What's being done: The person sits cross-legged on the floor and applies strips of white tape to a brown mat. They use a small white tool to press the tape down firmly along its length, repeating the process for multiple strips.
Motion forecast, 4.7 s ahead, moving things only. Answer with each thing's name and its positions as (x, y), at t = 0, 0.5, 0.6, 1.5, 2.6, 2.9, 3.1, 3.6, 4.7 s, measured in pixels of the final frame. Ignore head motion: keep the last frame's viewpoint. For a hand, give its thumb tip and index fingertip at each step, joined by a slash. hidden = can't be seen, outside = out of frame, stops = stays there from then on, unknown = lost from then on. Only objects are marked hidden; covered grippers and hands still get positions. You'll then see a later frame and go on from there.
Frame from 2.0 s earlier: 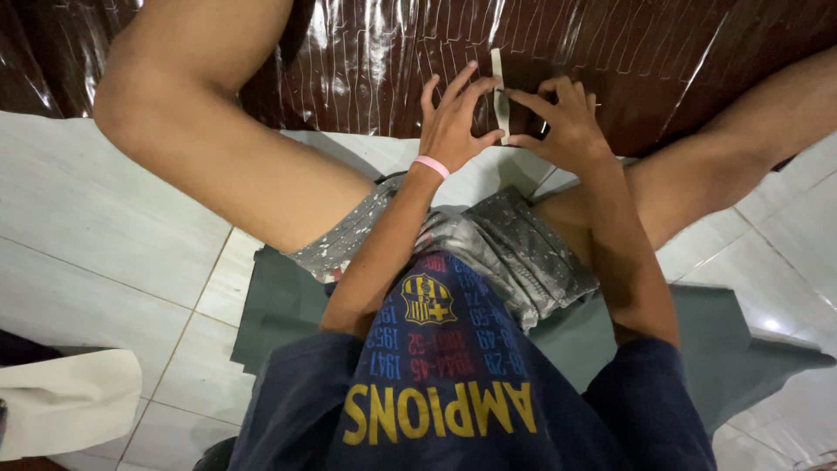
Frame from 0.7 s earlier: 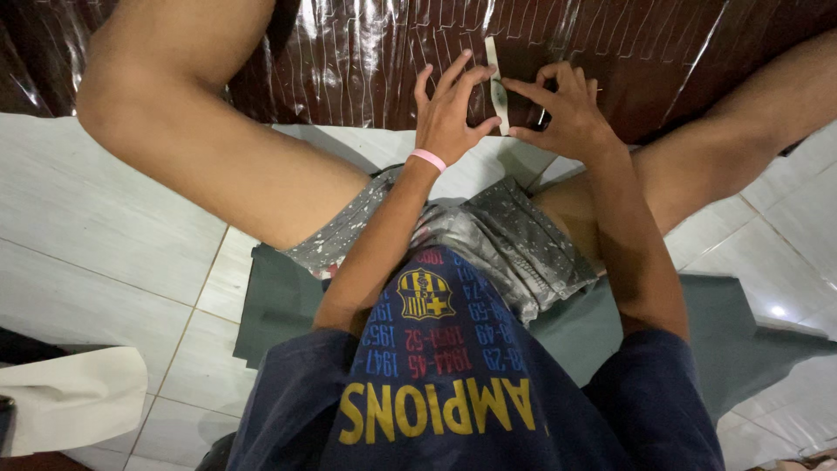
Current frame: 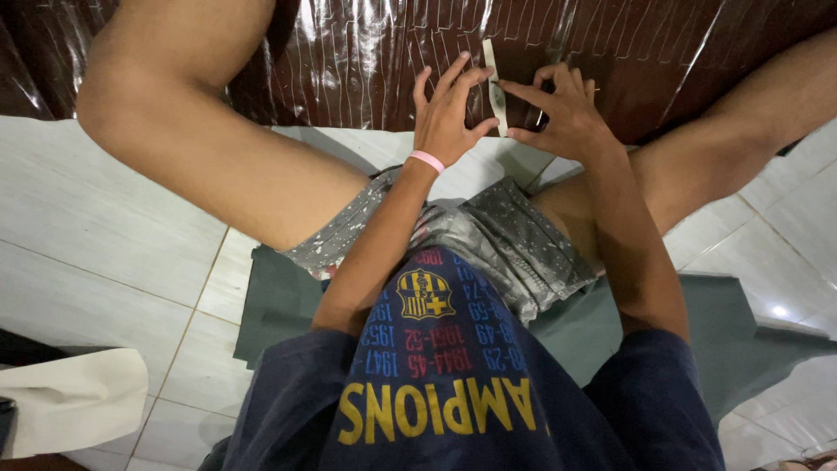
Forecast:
white tapered strip: (496, 88) (496, 89) (496, 86) (492, 79) (467, 97) (460, 90) stops
thin pen-like tool: (570, 89) (571, 89) (571, 87) hidden (480, 50) (488, 104) (493, 137) (486, 142) (472, 90)
left hand: (496, 124)/(485, 70) (497, 121)/(482, 72) (495, 124)/(481, 73) (546, 148)/(548, 122) (473, 134)/(467, 98) (467, 130)/(454, 84) (465, 131)/(452, 93) (466, 130)/(454, 86) (467, 134)/(449, 74)
right hand: (513, 143)/(506, 90) (514, 144)/(506, 88) (514, 144)/(508, 90) (504, 123)/(491, 122) (499, 53)/(486, 48) (499, 148)/(475, 134) (508, 155)/(496, 144) (501, 175)/(488, 150) (493, 105)/(475, 95)

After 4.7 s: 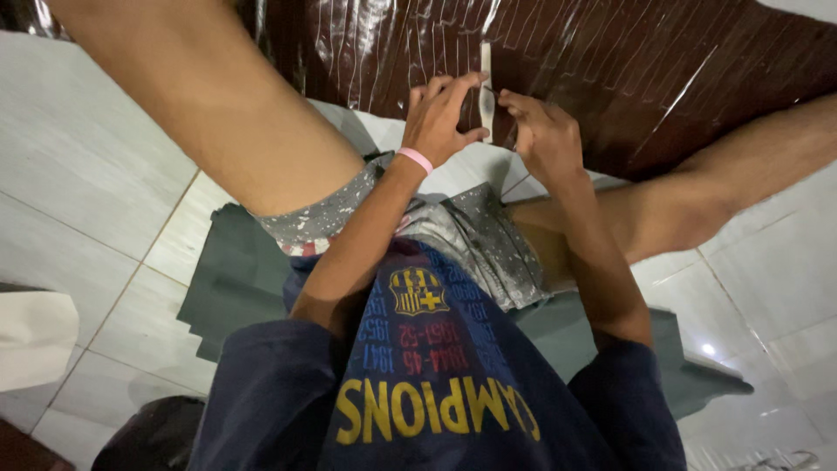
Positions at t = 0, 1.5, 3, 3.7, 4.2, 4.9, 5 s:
white tapered strip: (487, 94) (498, 93) (489, 81) (480, 74) stops
thin pen-like tool: (505, 97) (574, 105) hidden hidden (496, 134) (501, 106) (499, 103)
left hand: (484, 138)/(483, 76) (498, 137)/(496, 75) (510, 140)/(518, 119) (469, 116)/(475, 67) (476, 119)/(475, 53) (473, 121)/(473, 60) (474, 119)/(472, 62)
right hand: (521, 116)/(507, 102) (504, 146)/(510, 97) (501, 103)/(493, 100) (524, 53)/(510, 47) (520, 142)/(502, 132) (516, 114)/(504, 104) (509, 108)/(499, 97)

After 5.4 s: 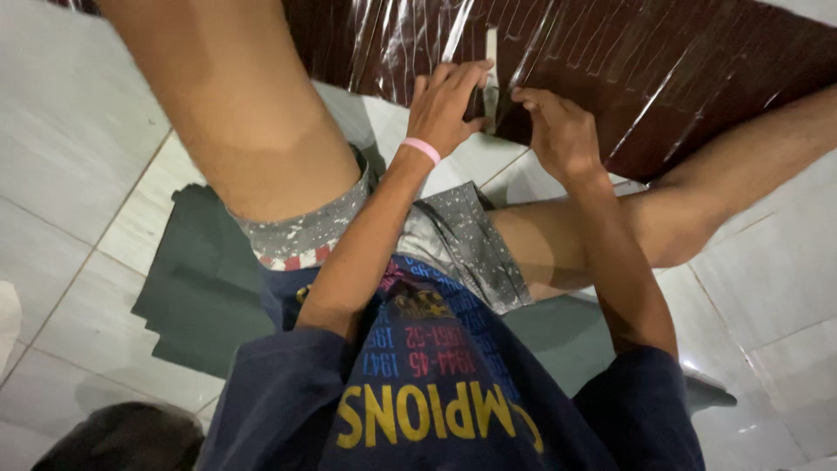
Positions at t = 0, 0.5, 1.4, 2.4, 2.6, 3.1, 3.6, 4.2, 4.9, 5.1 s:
white tapered strip: (490, 81) (494, 76) (501, 104) (520, 102) (519, 113) (521, 132) (505, 122) (522, 131) (456, 105) (446, 104)
thin pen-like tool: (518, 96) (515, 78) (537, 108) (538, 140) (545, 151) hidden hidden hidden hidden hidden
left hand: (487, 124)/(492, 64) (488, 124)/(490, 73) (482, 137)/(495, 119) (380, 119)/(396, 62) (401, 129)/(431, 77) (421, 138)/(459, 90) (435, 135)/(450, 112) (335, 88)/(327, 80) (434, 114)/(447, 37) (423, 110)/(432, 33)
right hand: (535, 102)/(523, 89) (532, 89)/(523, 80) (519, 114)/(521, 101) (492, 124)/(514, 93) (503, 125)/(534, 97) (518, 132)/(530, 128) (503, 125)/(514, 116) (524, 126)/(533, 121) (447, 105)/(467, 95) (440, 104)/(469, 87)

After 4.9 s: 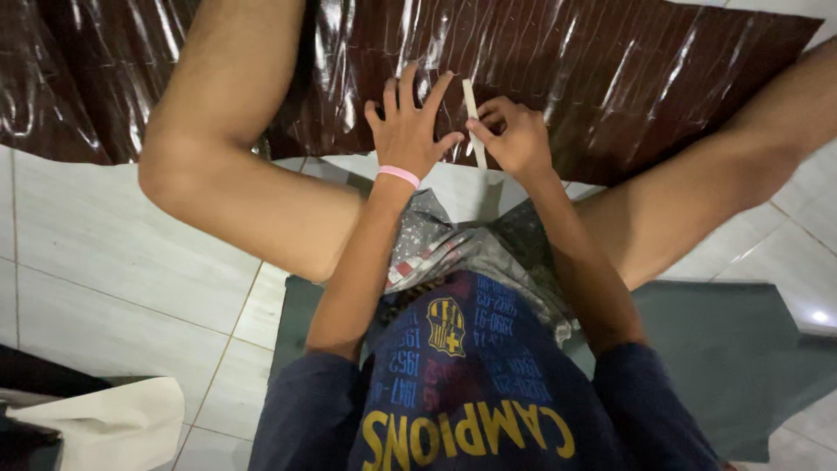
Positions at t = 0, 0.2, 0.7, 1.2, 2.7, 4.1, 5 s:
white tapered strip: (475, 124) (466, 127) (465, 122) (458, 119) (456, 113) (449, 109) (452, 117)
thin pen-like tool: hidden hidden hidden (529, 107) (526, 105) hidden (474, 167)
left hand: (458, 139)/(447, 72) (448, 139)/(433, 73) (464, 164)/(453, 92) (466, 158)/(445, 85) (458, 153)/(443, 96) (475, 123)/(470, 105) (456, 156)/(446, 130)
right hand: (467, 127)/(483, 111) (461, 129)/(482, 105) (480, 170)/(476, 117) (469, 161)/(465, 115) (472, 160)/(467, 106) (459, 67)/(449, 69) (486, 182)/(471, 173)

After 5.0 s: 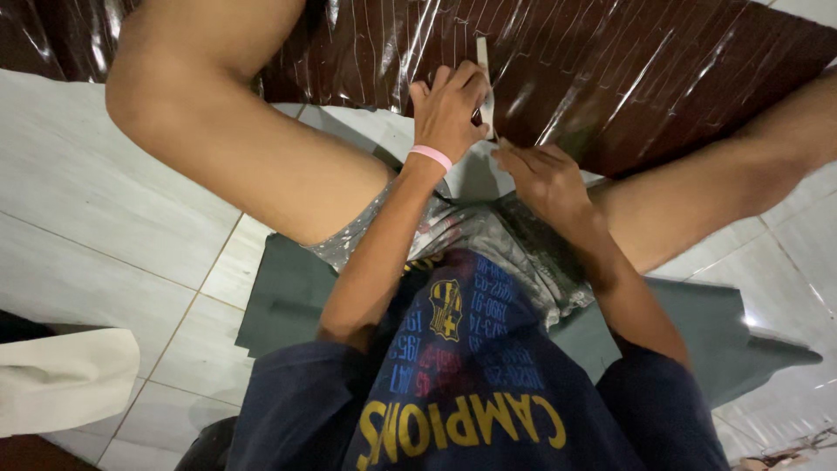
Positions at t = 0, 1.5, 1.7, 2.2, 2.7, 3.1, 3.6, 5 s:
white tapered strip: (487, 89) (482, 90) (484, 89) (482, 91) (507, 101) stops
thin pen-like tool: (505, 148) (506, 118) (504, 108) (509, 97) (571, 104) (578, 95) (577, 91) (579, 88)
left hand: (484, 133)/(480, 103) (484, 134)/(479, 67) (483, 135)/(477, 70) (483, 135)/(476, 74) (503, 146)/(502, 86) (480, 106)/(476, 59) (473, 103)/(490, 71) (474, 106)/(492, 74)
right hand: (515, 165)/(502, 154) (513, 123)/(507, 114) (513, 118)/(506, 108) (523, 112)/(514, 103) (513, 137)/(524, 92) (511, 152)/(508, 93) (506, 152)/(503, 92) (514, 151)/(507, 94)

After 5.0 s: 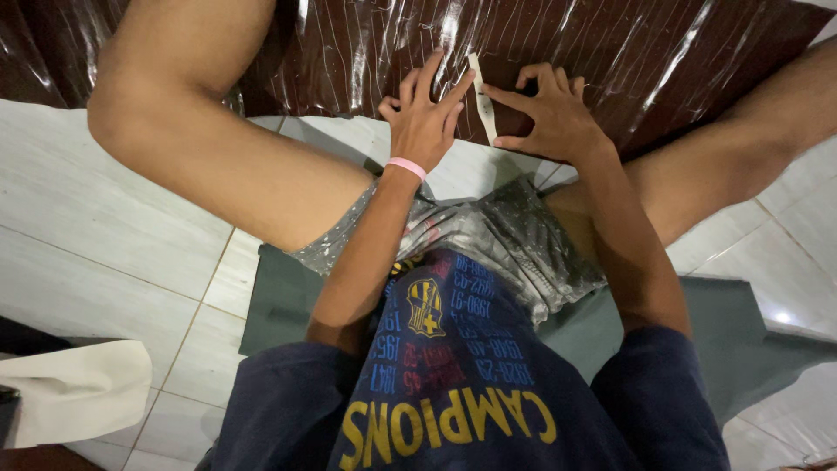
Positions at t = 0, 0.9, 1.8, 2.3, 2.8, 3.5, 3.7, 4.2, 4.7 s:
thin pen-like tool: (560, 84) (561, 82) hidden hidden (496, 56) (520, 154) (513, 154) (515, 156) (514, 121)
left hand: (456, 107)/(472, 74) (478, 120)/(474, 67) (561, 139)/(546, 113) (510, 111)/(511, 72) (481, 122)/(489, 86) (496, 140)/(484, 99) (497, 139)/(485, 98) (495, 139)/(485, 101) (496, 139)/(482, 85)
right hand: (499, 150)/(489, 94) (497, 145)/(491, 88) (510, 139)/(492, 139) (501, 64)/(502, 63) (514, 49)/(502, 54) (538, 174)/(526, 162) (531, 165)/(519, 155) (532, 164)/(519, 155) (527, 128)/(520, 122)

